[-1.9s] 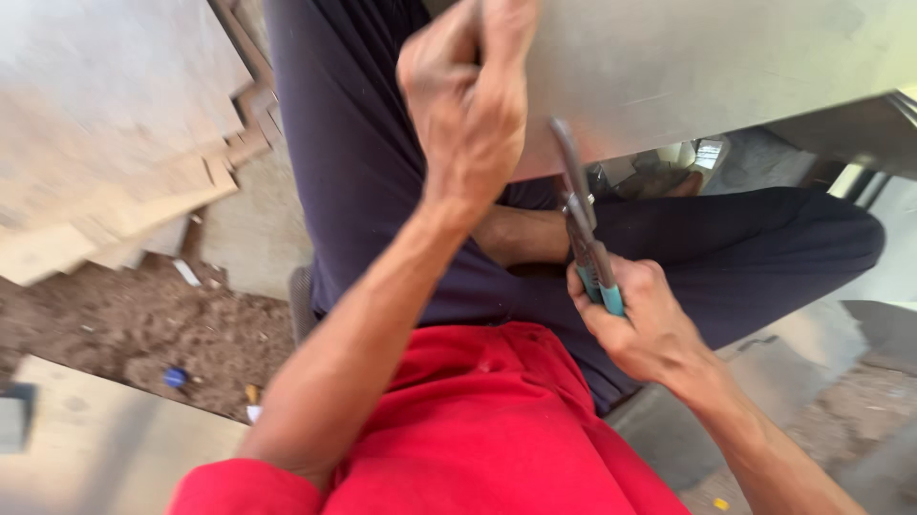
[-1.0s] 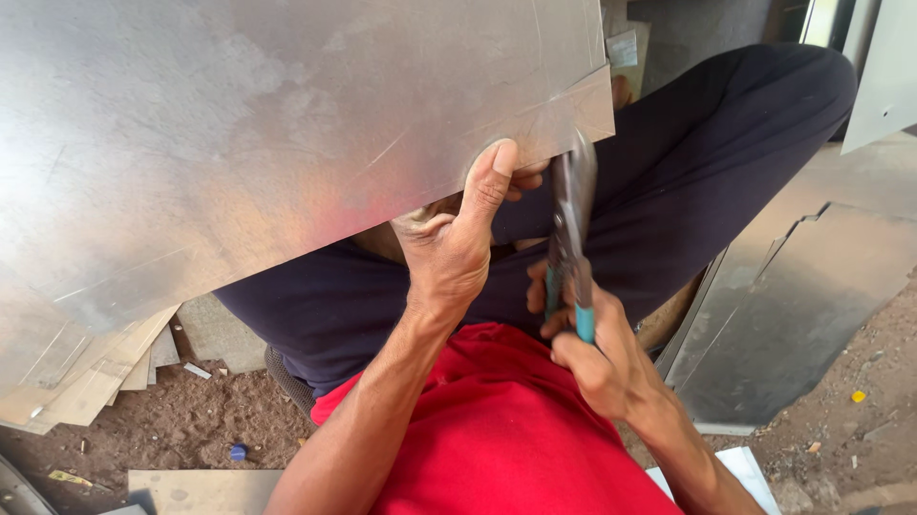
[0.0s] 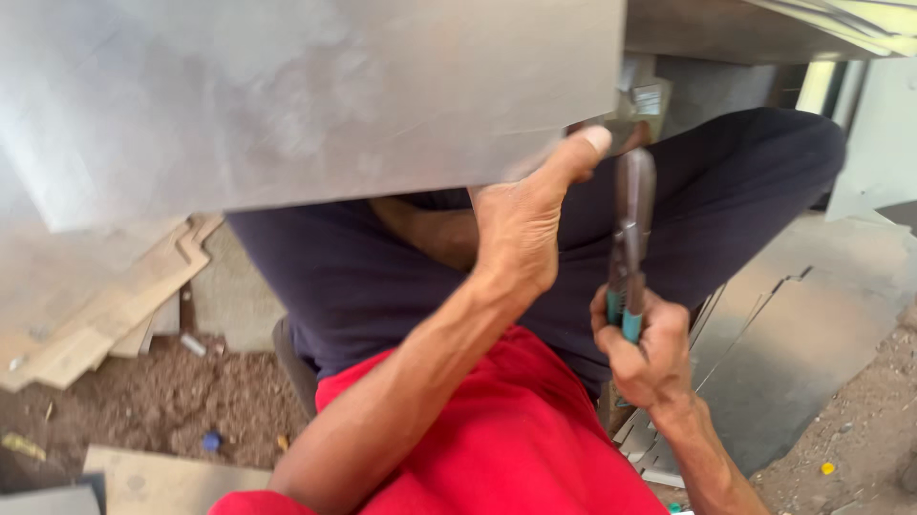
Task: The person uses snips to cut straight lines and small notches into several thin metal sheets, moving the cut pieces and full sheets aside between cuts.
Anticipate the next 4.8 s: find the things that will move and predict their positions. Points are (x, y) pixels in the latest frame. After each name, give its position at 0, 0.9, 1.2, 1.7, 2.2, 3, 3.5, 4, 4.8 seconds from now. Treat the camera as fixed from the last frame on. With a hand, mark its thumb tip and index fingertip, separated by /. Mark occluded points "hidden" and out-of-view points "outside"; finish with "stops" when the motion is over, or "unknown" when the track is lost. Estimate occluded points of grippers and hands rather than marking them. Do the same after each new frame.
tin snips with teal handles: (629, 250) (446, 233) (458, 228) (511, 255) (575, 230) (601, 253) (504, 253) (442, 218) (540, 255)
thin metal sheet: (308, 100) (450, 58) (450, 77) (431, 83) (345, 88) (311, 77) (439, 50) (407, 46) (339, 76)
left hand: (593, 132)/(567, 123) (347, 180)/(352, 167) (353, 184)/(355, 171) (342, 113)/(362, 147) (558, 145)/(558, 131) (468, 142)/(449, 119) (283, 166)/(291, 156) (320, 161)/(326, 151) (392, 135)/(403, 166)
right hand: (601, 312)/(595, 301) (463, 332)/(438, 274) (478, 316)/(460, 292) (532, 327)/(510, 298) (548, 316)/(535, 261) (588, 325)/(584, 316) (515, 331)/(493, 307) (458, 312)/(432, 263) (551, 322)/(523, 276)

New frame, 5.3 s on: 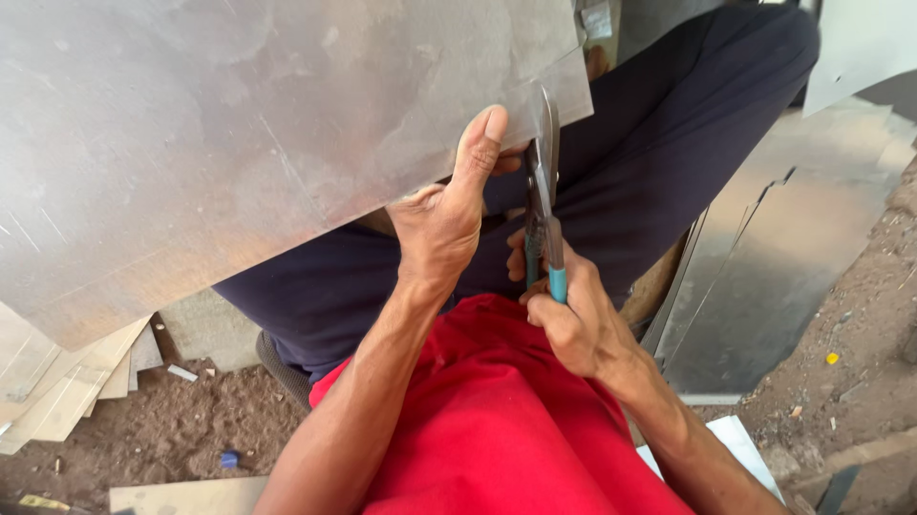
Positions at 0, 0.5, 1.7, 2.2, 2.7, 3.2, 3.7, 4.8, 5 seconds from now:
tin snips with teal handles: (543, 203) (546, 194) (383, 216) (405, 213) (552, 240) (537, 202) (548, 203) (477, 222) (459, 213)
thin metal sheet: (258, 129) (241, 122) (435, 7) (456, 24) (231, 105) (247, 122) (203, 88) outside outside
left hand: (495, 133)/(494, 111) (474, 135)/(469, 121) (250, 185)/(249, 166) (228, 120)/(241, 137) (463, 134)/(470, 122) (490, 134)/(491, 119) (441, 128)/(432, 117) outside outside
right hand: (539, 305)/(516, 249) (556, 268)/(547, 254) (418, 325)/(383, 271) (431, 294)/(429, 292) (531, 329)/(500, 274) (530, 299)/(509, 251) (568, 272)/(567, 252) (515, 285)/(511, 265) (494, 283)/(486, 263)

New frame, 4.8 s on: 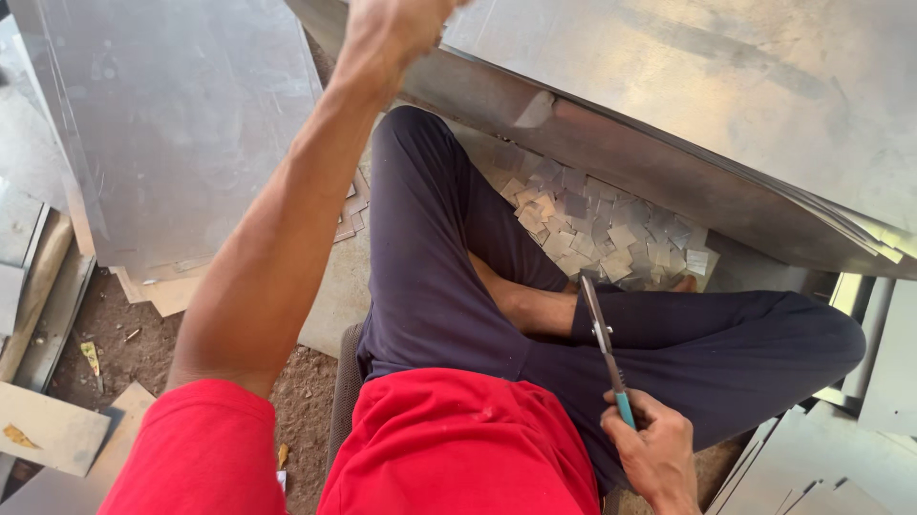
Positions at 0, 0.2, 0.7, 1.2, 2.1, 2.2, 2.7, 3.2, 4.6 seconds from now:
tin snips with teal handles: (605, 348) (603, 330) (578, 311) (577, 294) (654, 344) (661, 363) (656, 336) (654, 333) (628, 365)
thin metal sheet: (716, 79) (719, 91) (689, 135) (658, 163) (529, 152) (531, 161) (579, 177) (587, 176) (685, 148)
left hand: (474, 27)/(456, 30) (487, 20)/(473, 31) (530, 196)/(534, 183) (533, 207)/(537, 204) (583, 220)/(578, 249) (627, 249)/(631, 251) (663, 263)/(664, 256) (664, 264)/(666, 256) (611, 320)/(617, 372)
right hand: (612, 411)/(612, 396) (604, 394)/(600, 378) (573, 392)/(554, 352) (563, 369)/(551, 331) (624, 419)/(609, 376) (620, 422)/(609, 373) (610, 395)/(609, 349) (611, 378)/(606, 371) (654, 491)/(656, 494)

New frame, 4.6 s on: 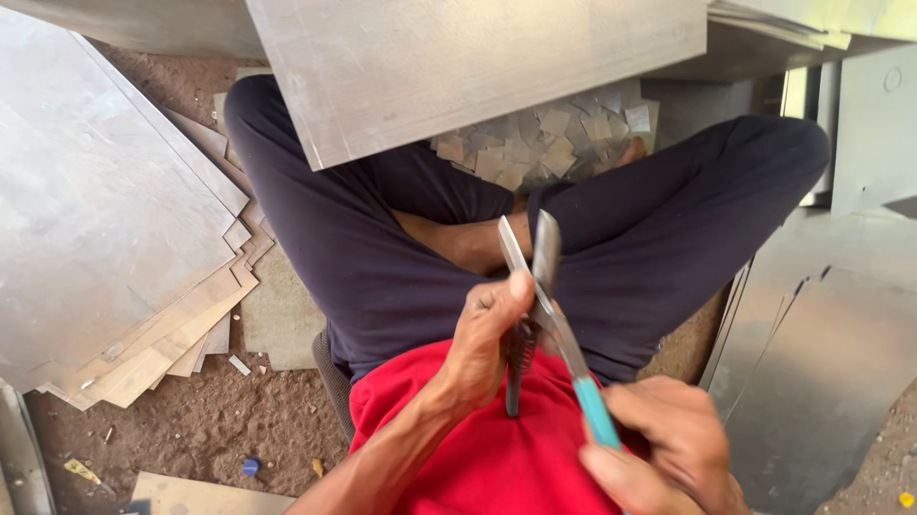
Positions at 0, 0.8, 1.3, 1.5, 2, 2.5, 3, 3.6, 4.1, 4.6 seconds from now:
tin snips with teal handles: (545, 315) (582, 349) (562, 268) (570, 270) (576, 263) (506, 240) (478, 227) (500, 226) (568, 248) (575, 232)
thin metal sheet: (473, 57) (473, 57) (473, 57) (473, 57) (473, 57) (458, 40) (366, 56) (476, 73) (382, 59) (428, 57)
left hand: (516, 271)/(542, 317) (545, 322)/(571, 359) (552, 297)/(571, 251) (550, 300)/(569, 251) (507, 267)/(523, 218) (384, 154)/(389, 142) (376, 162)/(381, 153) (385, 54)/(392, 116) (550, 148)/(555, 145) (559, 158)/(560, 149)
right hand: (598, 446)/(606, 438) (619, 344)/(573, 313) (720, 284)/(623, 335) (727, 283)/(689, 330) (560, 390)/(529, 356) (523, 339)/(495, 295) (484, 321)/(460, 271) (516, 307)/(508, 300) (543, 331)/(525, 280) (546, 317)/(533, 273)

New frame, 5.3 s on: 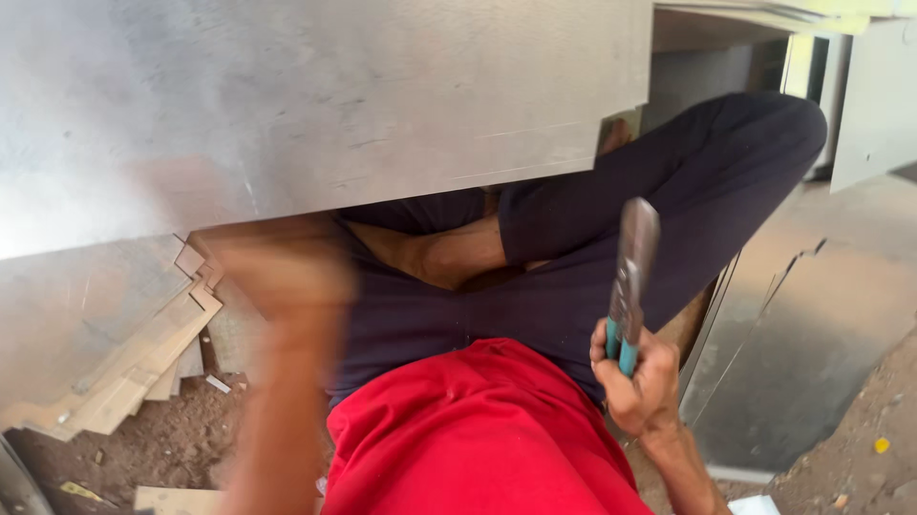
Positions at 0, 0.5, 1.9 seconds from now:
tin snips with teal handles: (629, 289) (502, 256) (563, 249)
thin metal sheet: (315, 100) (430, 103) (285, 103)
left hand: (272, 148)/(281, 137) (365, 180)/(377, 161) (446, 147)/(462, 159)
right hand: (603, 356)/(594, 344) (524, 359)/(492, 315) (552, 346)/(529, 296)

